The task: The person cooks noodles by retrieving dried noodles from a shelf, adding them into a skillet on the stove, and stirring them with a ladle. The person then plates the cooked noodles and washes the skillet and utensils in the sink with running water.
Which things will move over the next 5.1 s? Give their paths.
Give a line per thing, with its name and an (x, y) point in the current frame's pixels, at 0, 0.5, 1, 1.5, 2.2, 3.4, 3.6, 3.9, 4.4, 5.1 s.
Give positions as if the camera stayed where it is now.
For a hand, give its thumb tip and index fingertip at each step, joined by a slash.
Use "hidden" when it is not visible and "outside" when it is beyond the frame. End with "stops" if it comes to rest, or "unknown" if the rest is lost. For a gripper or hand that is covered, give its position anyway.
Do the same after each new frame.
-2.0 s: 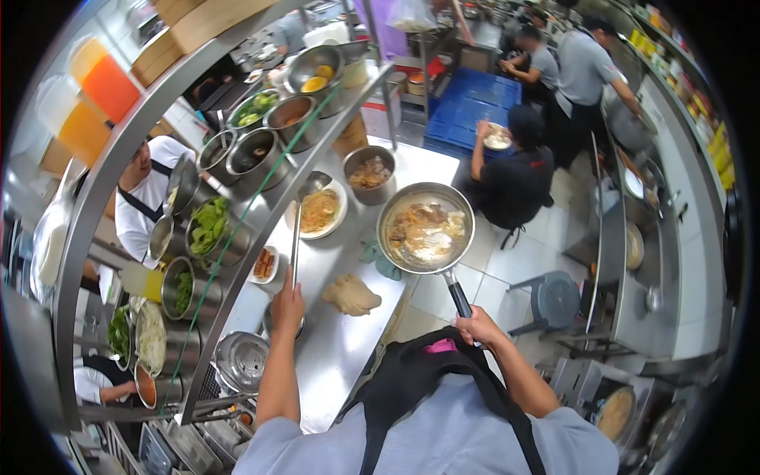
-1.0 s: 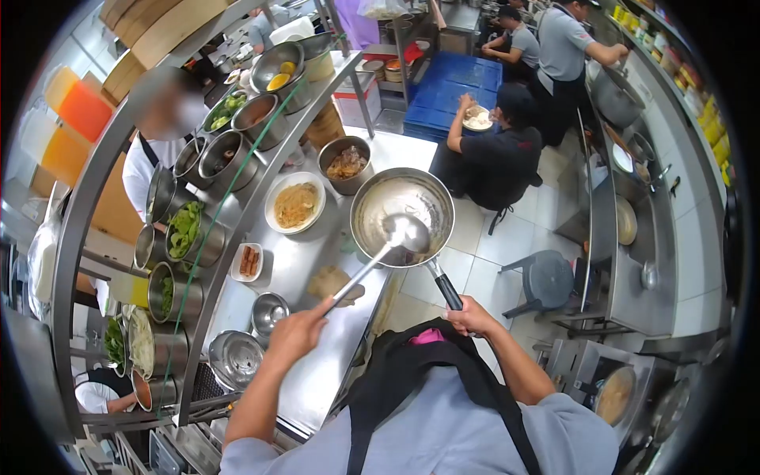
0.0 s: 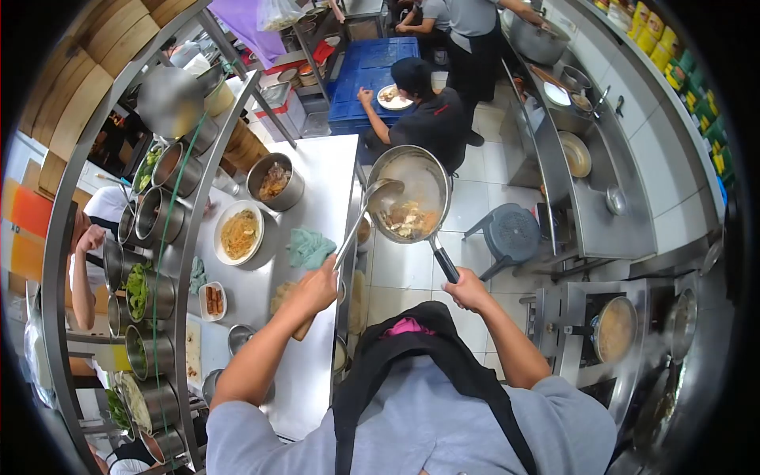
steel skillet with black handle: (407, 195) (423, 214) (380, 206) (343, 216) (380, 218) (585, 153) (593, 146) (577, 144) (572, 154) (572, 154)
metal ladle with wooden handle: (349, 240) (399, 257) (298, 272) (216, 279) (212, 287) (563, 145) (575, 125) (575, 110) (575, 124) (590, 130)
left hand: (334, 273)/(331, 255) (387, 265)/(400, 265) (277, 307)/(293, 298) (218, 296)/(222, 291) (227, 315)/(213, 301) (544, 155)/(550, 154) (561, 133)/(565, 133) (570, 114)/(568, 117) (579, 127)/(576, 135) (583, 104)/(586, 106)
right hand: (444, 286)/(452, 285) (451, 298)/(458, 296) (424, 296)/(433, 290) (392, 302)/(400, 295) (405, 311)/(415, 307) (578, 197)/(582, 200) (587, 167)/(590, 172) (580, 155)/(583, 161) (584, 148)/(578, 154) (593, 132)/(587, 129)

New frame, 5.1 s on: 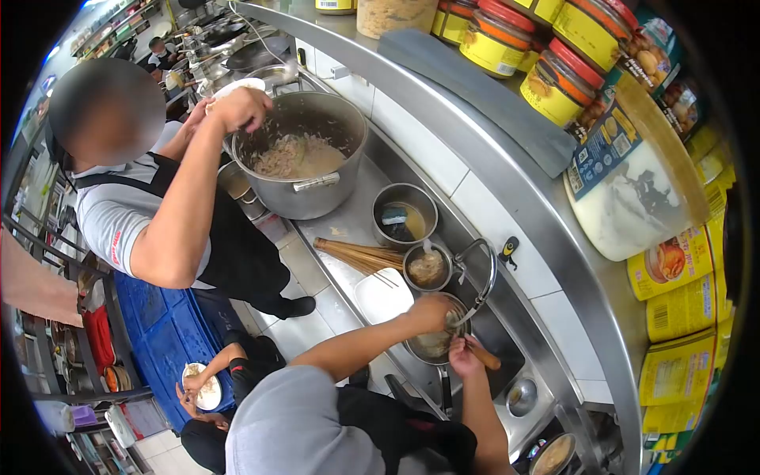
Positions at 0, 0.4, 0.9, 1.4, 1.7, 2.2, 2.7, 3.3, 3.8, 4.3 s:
metal ladle with wooden handle: (461, 334) (455, 324) (450, 372) (458, 394) (476, 383) (484, 384) (459, 383) (469, 389) (470, 396) (474, 408)
bamboo wok brush: (359, 255) (365, 256) (355, 256) (442, 346) (436, 343) (420, 327) (440, 341) (471, 340) (431, 357) (455, 350)
left hand: (440, 315)/(447, 307) (345, 258)/(350, 240) (333, 284)/(326, 269) (419, 353)/(430, 332) (418, 364)/(422, 337) (393, 331)/(397, 309) (412, 350)/(417, 329) (433, 342)/(440, 324) (417, 331)/(411, 317) (356, 304)/(352, 290)
right hand: (467, 336)/(455, 335) (460, 319)/(458, 317) (458, 392)/(455, 399) (455, 410)/(458, 417) (465, 412)/(474, 407) (472, 418)/(483, 414) (451, 410)/(456, 406) (474, 429)/(481, 425) (474, 432)/(480, 428) (461, 448)/(469, 448)

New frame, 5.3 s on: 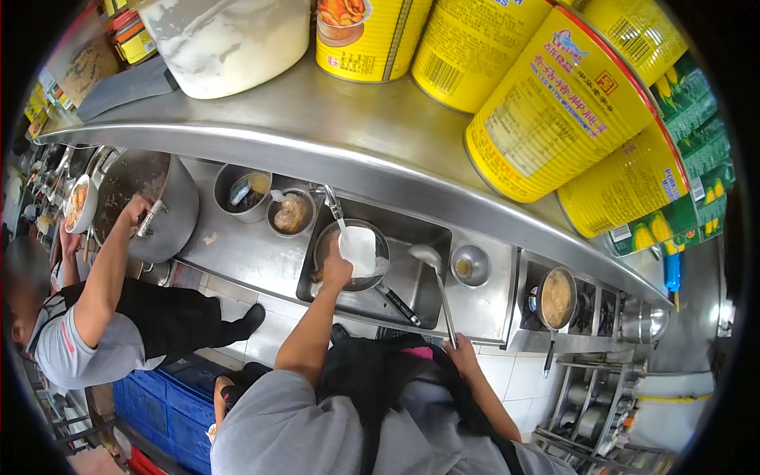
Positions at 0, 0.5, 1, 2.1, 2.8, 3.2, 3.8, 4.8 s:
metal ladle with wooden handle: (445, 303) (400, 264) (377, 267) (377, 272) (403, 280) (386, 304) (449, 312) (447, 296)
white square dish: (357, 251) (361, 252) (346, 256) hidden (229, 288) (280, 264) (341, 246) (269, 251)
left hand: (344, 264)/(338, 239) (343, 261)/(339, 231) (334, 265)/(334, 235) (341, 255)/(344, 233) (236, 308)/(224, 298) (277, 279)/(272, 270) (353, 256)/(360, 260) (244, 268)/(241, 261)
right hand: (444, 343)/(450, 341) (383, 251)/(386, 259) (366, 250)/(366, 268) (375, 262)/(374, 266) (405, 280)/(403, 289) (404, 309)/(409, 318) (452, 331)/(460, 338) (446, 322)/(453, 325)

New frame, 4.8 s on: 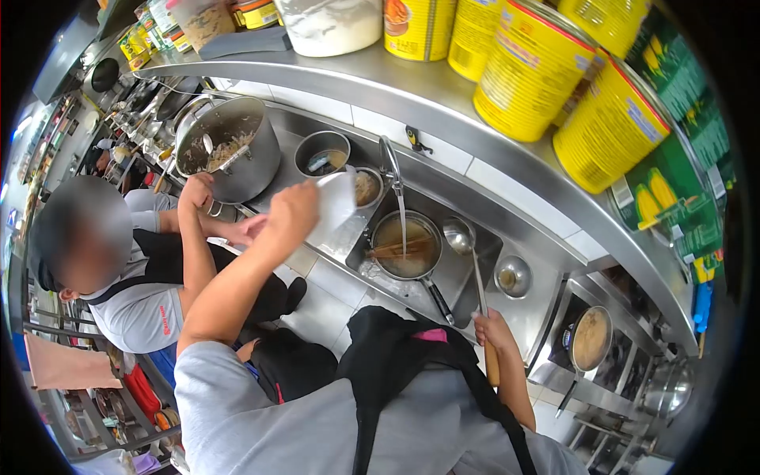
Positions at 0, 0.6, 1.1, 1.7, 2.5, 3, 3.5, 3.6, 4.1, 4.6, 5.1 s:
metal ladle with wooden handle: (480, 289) (436, 290) (448, 277) (467, 279) (445, 271) (427, 274) (455, 277) (462, 272) (579, 364) (615, 365) (603, 369)
bamboo wok brush: (399, 249) (399, 249) (399, 249) (392, 238) (386, 223) (408, 238) (387, 237) (392, 233) (412, 282) (440, 299) (432, 290)
white square dish: (331, 204) (286, 234) hidden hidden (159, 145) stops
left hand: (306, 206)/(305, 201) (277, 252)/(284, 254) (354, 245)/(363, 246) (390, 263)/(389, 265) (379, 244)/(373, 226) (392, 260)/(397, 241) (384, 255)/(383, 242) (380, 253)/(380, 236) (388, 296)/(386, 277) (415, 309)/(414, 292) (418, 295)/(412, 280)
right hand: (473, 314)/(479, 319) (437, 308)/(445, 312) (476, 312)/(478, 304) (494, 305)/(495, 302) (464, 304)/(468, 302) (438, 295)/(442, 299) (453, 318)/(456, 310) (466, 328)/(471, 319) (553, 408)/(559, 403) (596, 382)/(601, 379) (600, 390)/(603, 387)

